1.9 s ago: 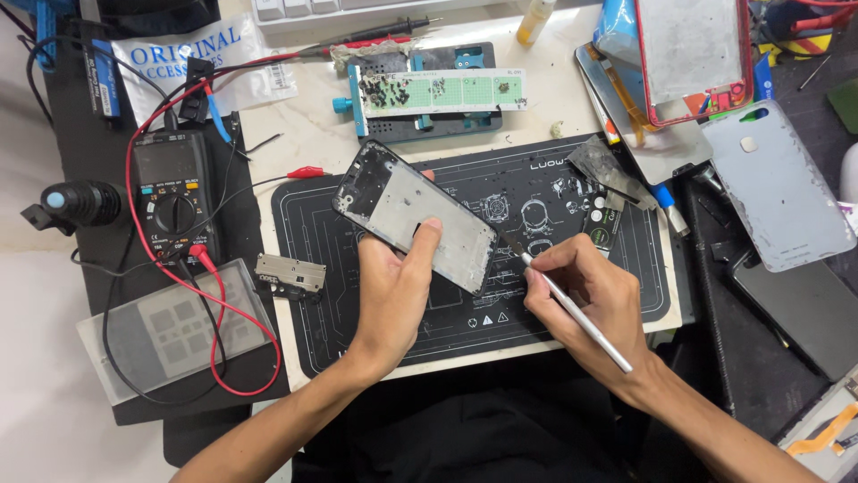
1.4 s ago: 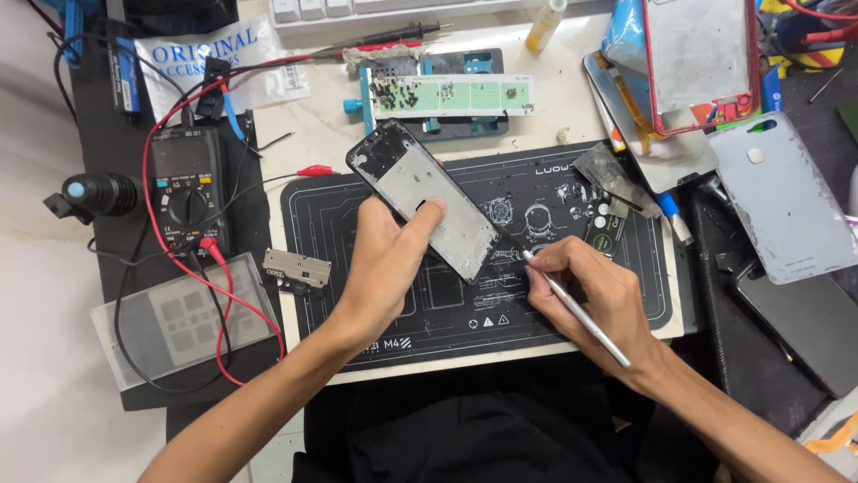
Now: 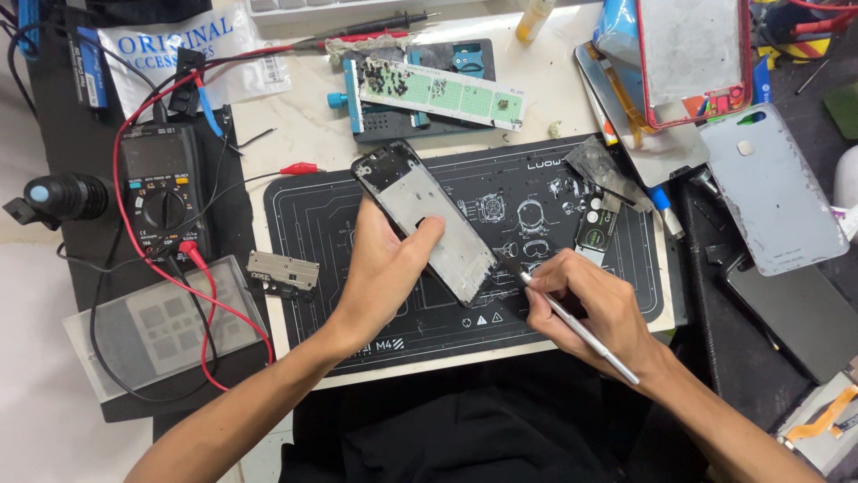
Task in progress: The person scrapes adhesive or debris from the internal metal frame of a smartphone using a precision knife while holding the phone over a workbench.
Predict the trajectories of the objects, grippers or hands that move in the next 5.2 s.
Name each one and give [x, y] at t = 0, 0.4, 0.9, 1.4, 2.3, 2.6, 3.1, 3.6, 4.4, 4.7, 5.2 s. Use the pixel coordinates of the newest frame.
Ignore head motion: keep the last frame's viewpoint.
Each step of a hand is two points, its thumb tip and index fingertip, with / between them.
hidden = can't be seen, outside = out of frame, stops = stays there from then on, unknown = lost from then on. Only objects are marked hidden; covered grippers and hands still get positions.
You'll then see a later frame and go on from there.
silver precision knife: [571, 319] [578, 326] [575, 327] [572, 318] [569, 332] [575, 327] [563, 318] [562, 336] [557, 333] [555, 330] [553, 326]
right hand: [528, 298]/[542, 287] [532, 301]/[548, 291] [528, 306]/[544, 295] [528, 299]/[534, 282] [524, 306]/[533, 288] [529, 298]/[535, 283] [521, 296]/[528, 280] [521, 305]/[531, 289] [516, 303]/[524, 285] [512, 303]/[521, 285] [512, 302]/[518, 282]

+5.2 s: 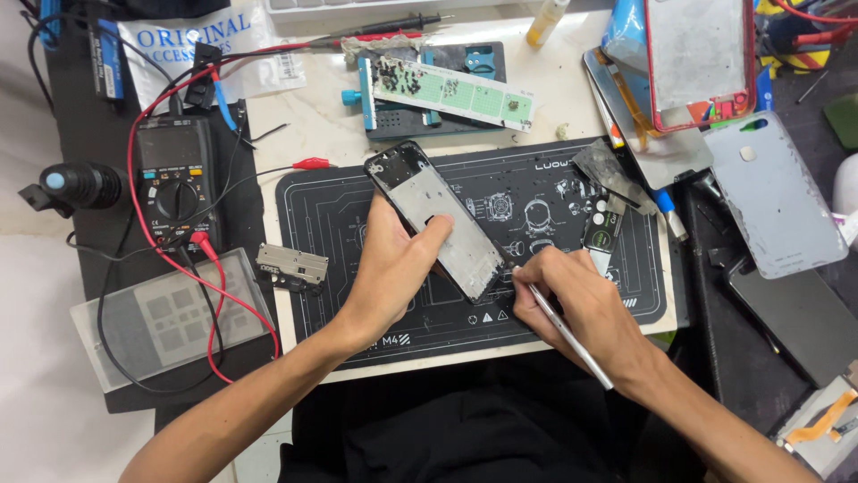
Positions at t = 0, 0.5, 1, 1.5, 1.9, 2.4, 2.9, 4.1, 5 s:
smartphone metal frame: [436, 221] [433, 222] [435, 224] [434, 224] [435, 225] [435, 226] [438, 229] [437, 242] [443, 259]
silver precision knife: [558, 322] [557, 320] [556, 320] [547, 310] [549, 304] [551, 311] [563, 310] [557, 302] [528, 281]
left hand: [445, 219]/[433, 188] [445, 220]/[433, 189] [446, 219]/[434, 188] [445, 221]/[433, 185] [444, 222]/[432, 189] [456, 217]/[435, 194] [420, 270]/[399, 220] [446, 281]/[454, 248] [449, 305]/[457, 266]
right hand: [517, 299]/[524, 279] [514, 298]/[523, 278] [511, 297]/[522, 277] [507, 292]/[516, 272] [506, 285]/[512, 266] [506, 291]/[516, 273] [514, 285]/[523, 268] [508, 286]/[516, 269] [480, 270]/[488, 249]

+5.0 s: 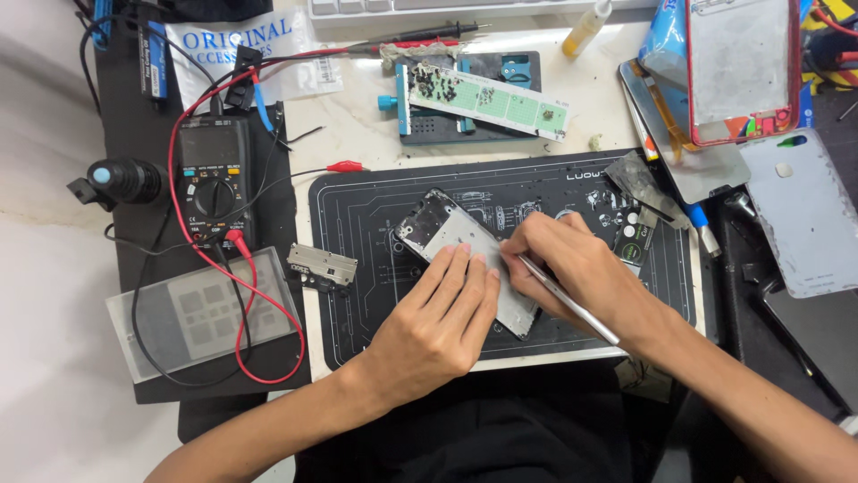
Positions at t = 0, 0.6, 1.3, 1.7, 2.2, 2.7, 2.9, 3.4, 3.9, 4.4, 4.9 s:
silver precision knife: [555, 288] [527, 264] [542, 264] [543, 254] [532, 250] [617, 345] [625, 348] [609, 334] [551, 281] [514, 250] [552, 281]
right hand: [506, 275]/[516, 256] [481, 252]/[491, 235] [499, 248]/[507, 231] [491, 236]/[501, 224] [488, 233]/[493, 216] [569, 321]/[570, 298] [576, 326]/[582, 309] [559, 313]/[561, 291] [503, 266]/[507, 244] [471, 239]/[472, 215] [509, 270]/[507, 246]

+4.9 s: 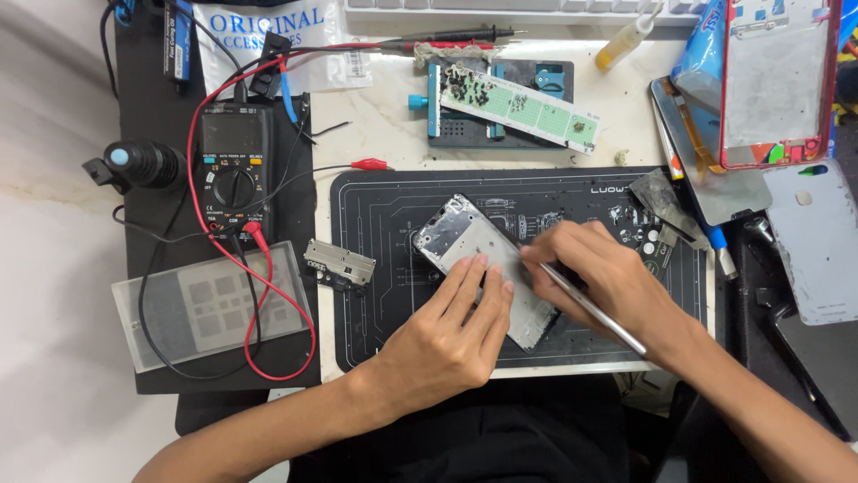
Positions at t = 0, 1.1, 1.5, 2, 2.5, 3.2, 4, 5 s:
smartphone metal frame: [485, 270] [492, 270] [488, 270] [489, 270] [489, 271] [494, 281] stops
silver precision knife: [575, 294] [643, 367] [610, 333] [557, 278] [537, 262] [651, 374] [656, 374] [657, 363]
left hand: [488, 319]/[499, 284] [486, 317]/[504, 278] [486, 318]/[504, 279] [487, 321]/[501, 281] [487, 319]/[501, 284] [487, 323]/[518, 285] stops
right hand: [531, 280]/[531, 256] [586, 342]/[595, 321] [561, 320]/[564, 293] [511, 266]/[519, 244] [492, 246]/[499, 232] [601, 346]/[612, 330] [608, 349]/[611, 327] [608, 342]/[614, 324]

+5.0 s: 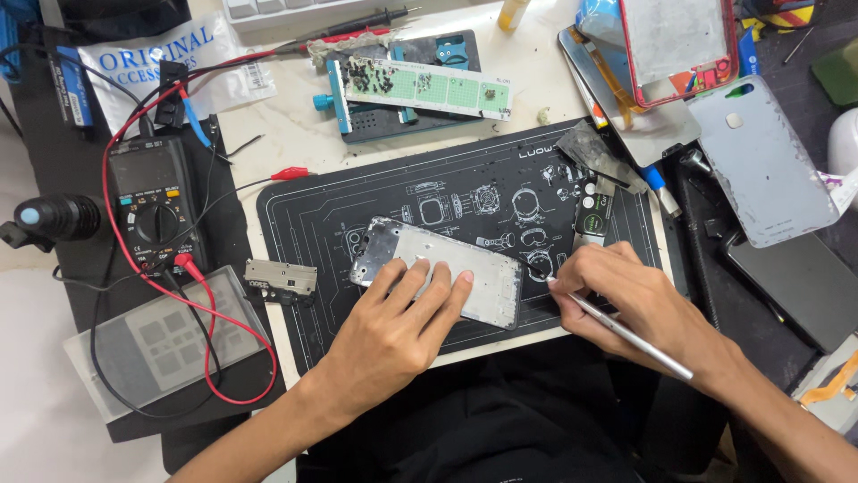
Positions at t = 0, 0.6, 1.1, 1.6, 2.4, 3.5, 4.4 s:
silver precision knife: [609, 322] [605, 305] [595, 299] [581, 296] [603, 311] [562, 294] [515, 290]
right hand: [561, 310]/[562, 291] [555, 298]/[554, 281] [546, 296]/[544, 277] [533, 299]/[531, 282] [552, 304]/[551, 289] [506, 290]/[507, 276] [465, 295]/[470, 278]

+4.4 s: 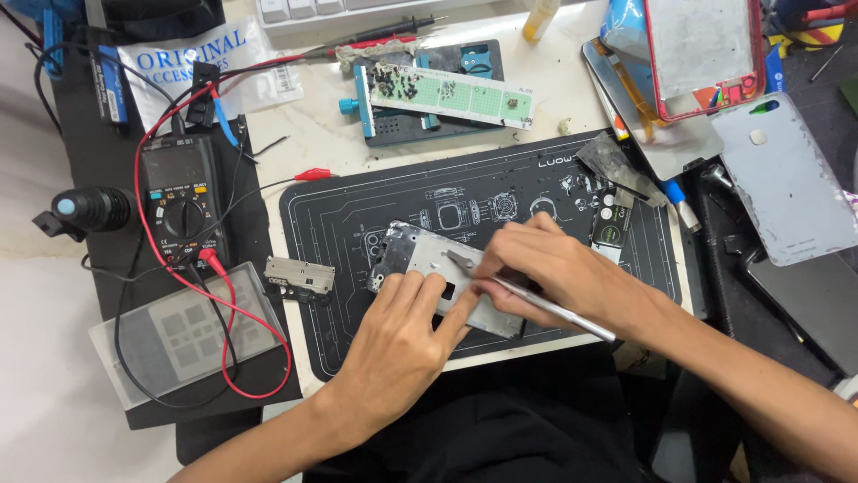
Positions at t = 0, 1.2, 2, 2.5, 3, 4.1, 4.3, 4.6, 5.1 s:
smartphone metal frame: [450, 279] [455, 285] [449, 257] [455, 265] [449, 289] [452, 298] stops
silver precision knife: [531, 297] [672, 331] [677, 329] [667, 329] [629, 331] [581, 330] [583, 334] [579, 330] [558, 310]
left hand: [462, 331]/[470, 286] [472, 330]/[515, 283] [473, 224]/[465, 227] [492, 287]/[488, 217] [483, 318]/[475, 257] [485, 328]/[472, 260] [485, 329]/[474, 261] [485, 326]/[472, 262] [479, 320]/[465, 264]
right hand: [482, 300]/[487, 283] [608, 303]/[612, 287] [622, 309]/[628, 293] [614, 310]/[620, 293] [587, 313]/[597, 296] [540, 317]/[548, 300] [541, 318]/[547, 303] [537, 314]/[542, 297] [522, 299]/[529, 283]

